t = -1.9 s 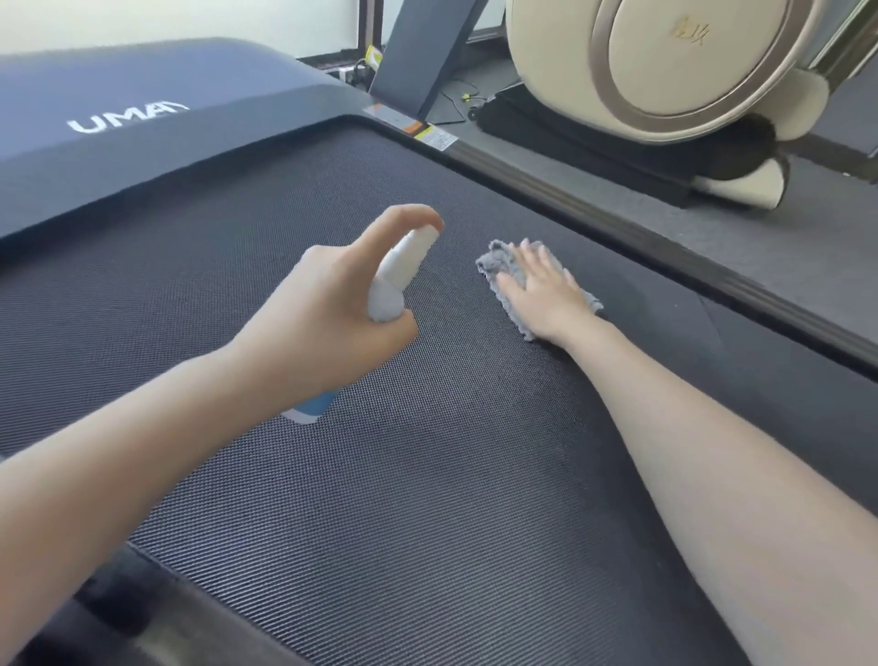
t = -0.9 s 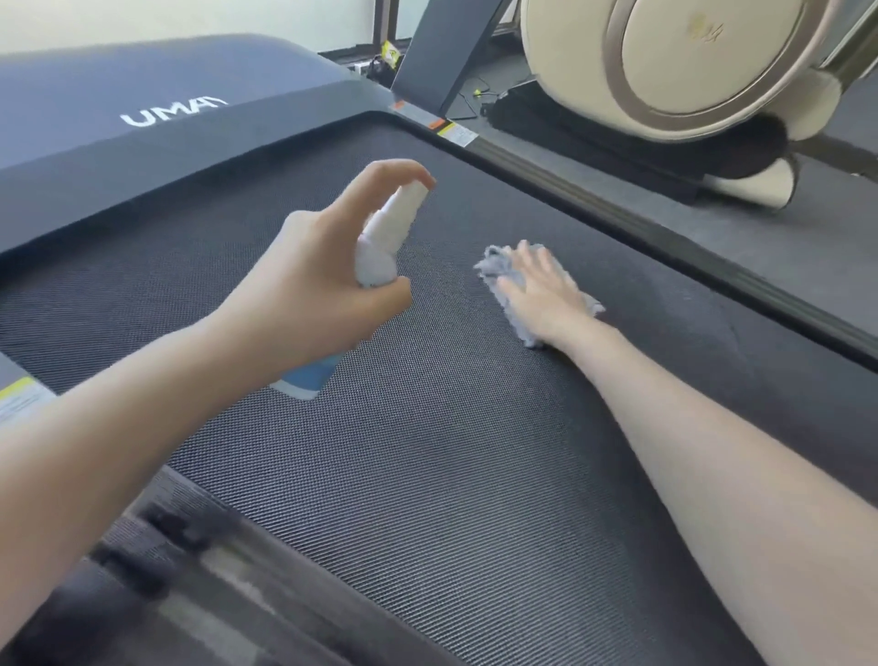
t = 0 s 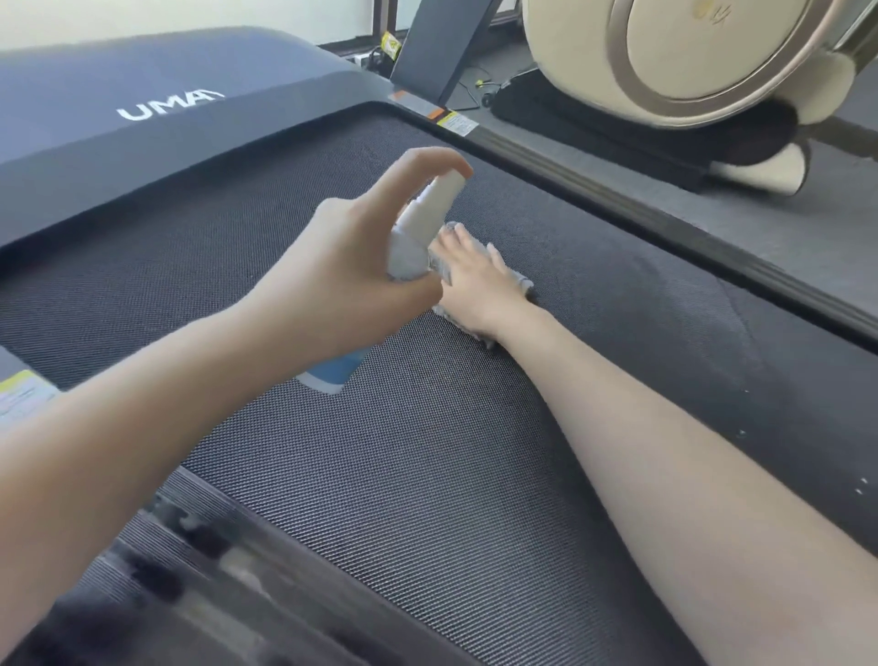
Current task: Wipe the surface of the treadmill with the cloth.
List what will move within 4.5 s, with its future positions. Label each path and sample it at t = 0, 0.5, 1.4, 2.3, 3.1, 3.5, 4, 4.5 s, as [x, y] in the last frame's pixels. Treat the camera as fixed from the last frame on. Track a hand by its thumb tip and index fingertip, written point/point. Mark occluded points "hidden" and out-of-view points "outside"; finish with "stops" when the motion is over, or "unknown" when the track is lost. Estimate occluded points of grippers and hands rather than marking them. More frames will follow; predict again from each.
small white and blue spray bottle: [402, 261] [348, 267] [382, 264] [347, 270] [386, 293] [477, 366] [521, 392] [549, 441]
grey cleaning cloth: [471, 284] [561, 348] [461, 311] [604, 332] [510, 382] [697, 377] [676, 505] [740, 447]
left hand: [424, 273]/[461, 176] [377, 278]/[411, 180] [409, 278]/[443, 180] [382, 284]/[414, 179] [414, 307]/[462, 201] [515, 381]/[565, 277] [561, 411]/[610, 303] [564, 454]/[633, 380]
right hand: [432, 270]/[432, 226] [556, 340]/[536, 290] [442, 313]/[432, 262] [582, 334]/[593, 290] [489, 394]/[476, 330] [671, 369]/[689, 332] [655, 522]/[630, 450] [720, 433]/[728, 382]

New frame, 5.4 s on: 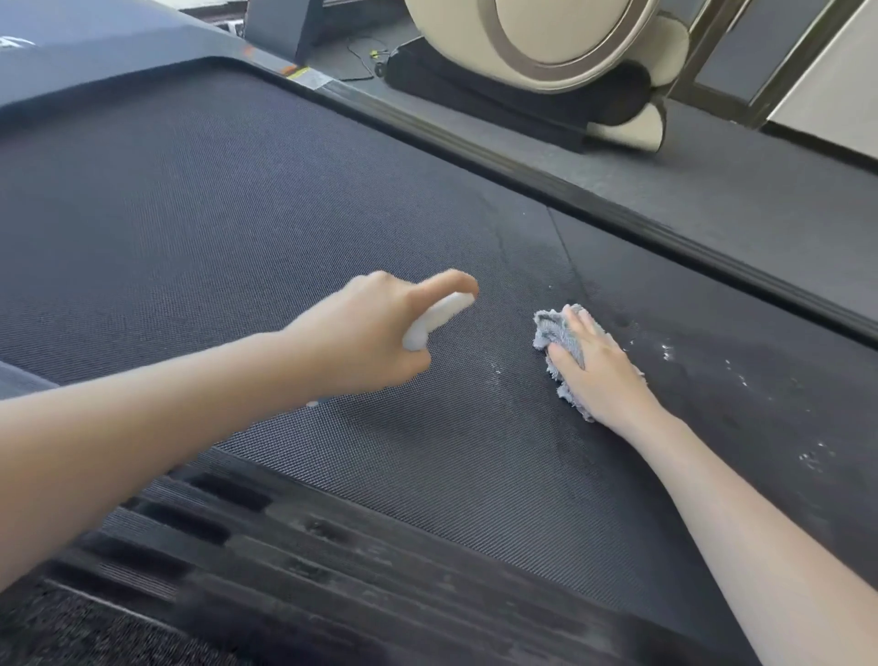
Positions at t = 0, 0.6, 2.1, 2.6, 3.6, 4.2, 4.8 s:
small white and blue spray bottle: [413, 338] [411, 302] [241, 251] [226, 253] [307, 243] [338, 247] [398, 232]
grey cleaning cloth: [571, 354] [606, 373] [389, 300] [517, 295] [582, 345] [570, 350] [458, 391]
left hand: [415, 334]/[466, 282] [409, 302]/[459, 242] [279, 270]/[287, 155] [264, 262]/[256, 145] [334, 255]/[362, 146] [371, 262]/[406, 162] [423, 251]/[465, 153]
right hand: [553, 343]/[566, 303] [588, 357]/[601, 320] [361, 302]/[364, 253] [496, 283]/[513, 254] [560, 337]/[574, 308] [557, 345]/[565, 312] [442, 413]/[412, 360]

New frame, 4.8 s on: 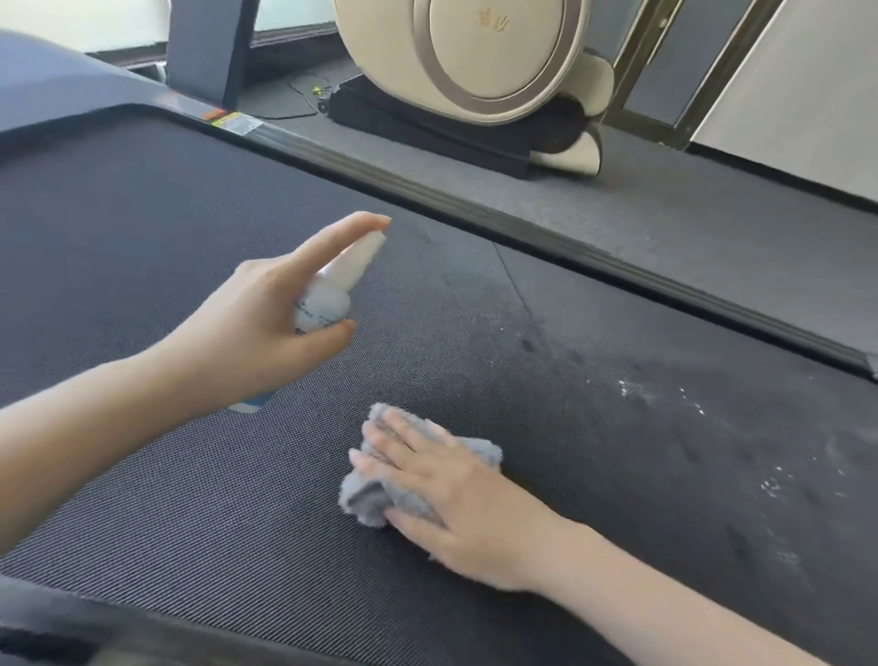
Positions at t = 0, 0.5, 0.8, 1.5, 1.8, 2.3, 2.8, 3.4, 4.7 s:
small white and blue spray bottle: [318, 309] [382, 293] [364, 301] [375, 331] [415, 327] [395, 309] [320, 315] [255, 307] [299, 313]
grey cleaning cloth: [406, 470] [568, 321] [531, 353] [573, 348] [576, 351] [580, 354] [489, 372] [522, 338] [477, 377]
left hand: [349, 325]/[387, 219] [406, 309]/[448, 225] [395, 316]/[431, 229] [408, 355]/[440, 256] [418, 331]/[461, 257] [400, 312]/[434, 236] [335, 326]/[373, 235] [282, 324]/[312, 222] [324, 332]/[361, 232]
right hand: [389, 498]/[352, 440] [562, 308]/[573, 290] [505, 352]/[514, 316] [570, 339]/[580, 326] [571, 344]/[587, 319] [570, 347]/[586, 321] [468, 373]/[473, 332] [514, 329]/[525, 313] [469, 367]/[466, 323]

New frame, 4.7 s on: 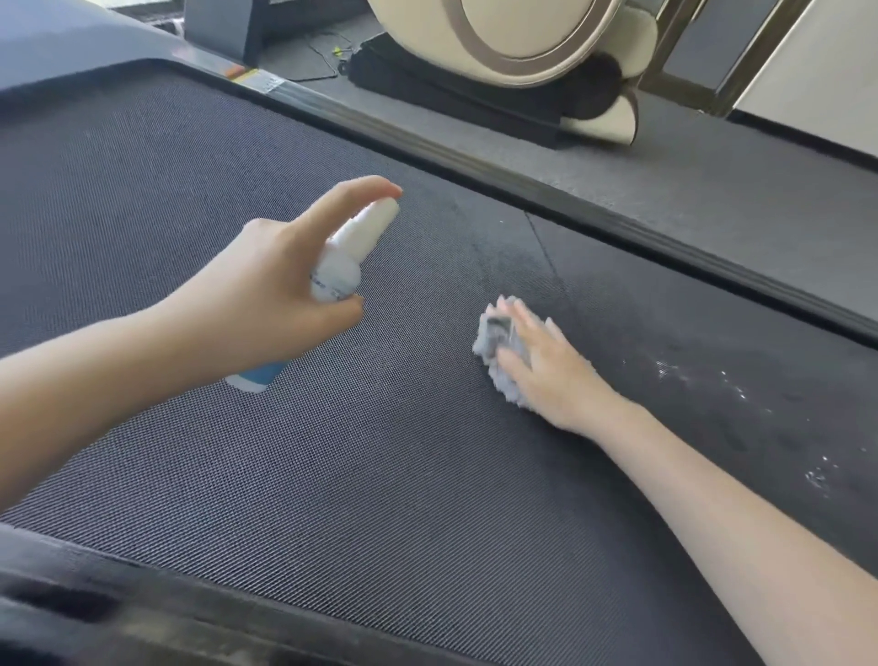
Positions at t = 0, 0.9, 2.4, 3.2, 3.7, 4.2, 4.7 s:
small white and blue spray bottle: [331, 277] [282, 281] [248, 296] [252, 303] [386, 221] [400, 213] [423, 236]
grey cleaning cloth: [509, 352] [561, 366] [482, 298] [473, 351] [431, 275] [518, 223] [638, 296]
left hand: [356, 299]/[398, 189] [310, 300]/[348, 184] [275, 316]/[315, 199] [281, 319]/[326, 209] [405, 237]/[441, 140] [414, 230]/[455, 144] [439, 254]/[485, 166]
right hand: [501, 341]/[499, 295] [550, 367]/[556, 314] [466, 285]/[482, 255] [452, 361]/[454, 299] [408, 267]/[411, 223] [520, 223]/[522, 201] [625, 280]/[621, 271]

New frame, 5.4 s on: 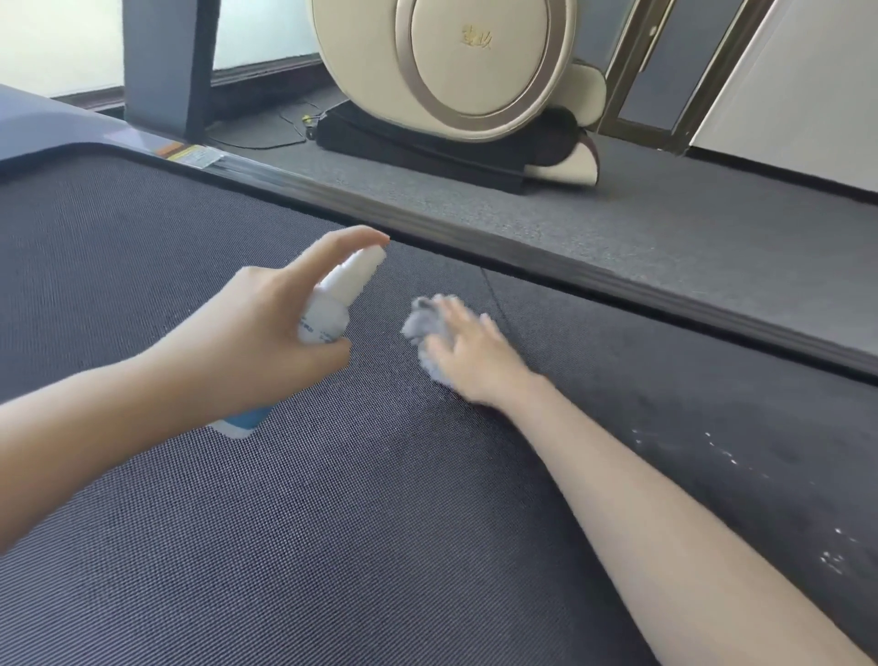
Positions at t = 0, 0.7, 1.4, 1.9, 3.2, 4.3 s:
small white and blue spray bottle: [320, 321] [327, 336] [301, 341] [270, 401] [328, 425] [411, 419]
grey cleaning cloth: [439, 339] [540, 443] [497, 328] [522, 507] [617, 425] [631, 456]
left hand: [342, 342]/[385, 239] [351, 355]/[393, 247] [324, 360]/[360, 259] [301, 419]/[348, 299] [356, 443]/[413, 324] [410, 426]/[485, 335]
right hand: [432, 333]/[436, 299] [525, 454]/[516, 387] [483, 328]/[492, 293] [508, 532]/[493, 456] [576, 423]/[567, 385] [590, 449]/[579, 407]

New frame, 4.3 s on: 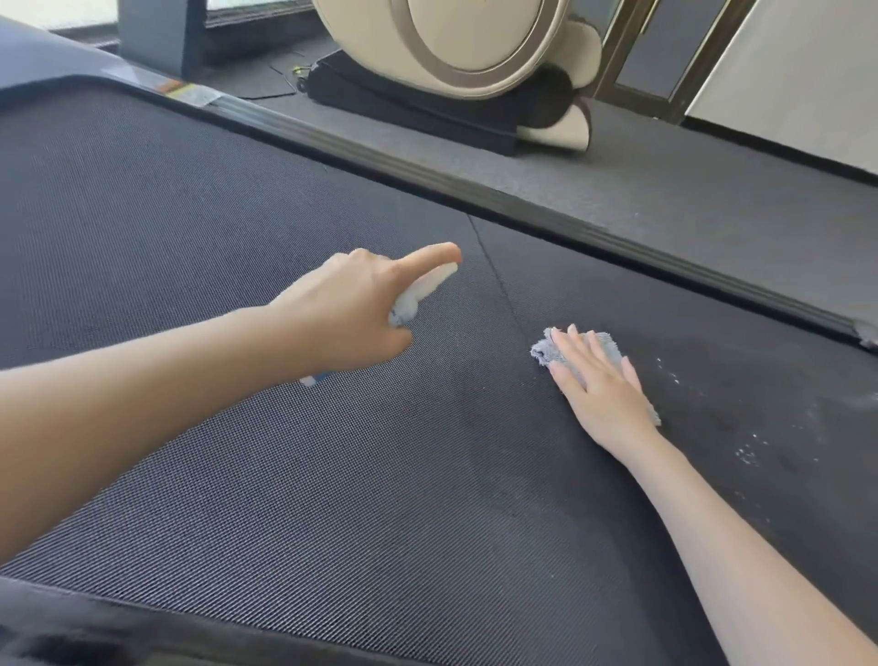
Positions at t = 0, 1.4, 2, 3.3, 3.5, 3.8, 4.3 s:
small white and blue spray bottle: [401, 312] [316, 267] [307, 262] [283, 276] [285, 269] [305, 278] [294, 273]
grey cleaning cloth: [589, 368] [447, 379] [497, 330] [520, 311] [470, 364] [400, 395] [490, 468]
left hand: [400, 320]/[463, 241] [329, 282]/[361, 182] [322, 275]/[356, 172] [301, 290]/[334, 187] [299, 285]/[336, 182] [319, 293]/[356, 191] [311, 288]/[351, 186]
right hand: [554, 362]/[548, 330] [429, 412]/[413, 354] [469, 332]/[457, 313] [500, 308]/[499, 286] [446, 374]/[427, 347] [368, 413]/[349, 362] [470, 507]/[438, 445]

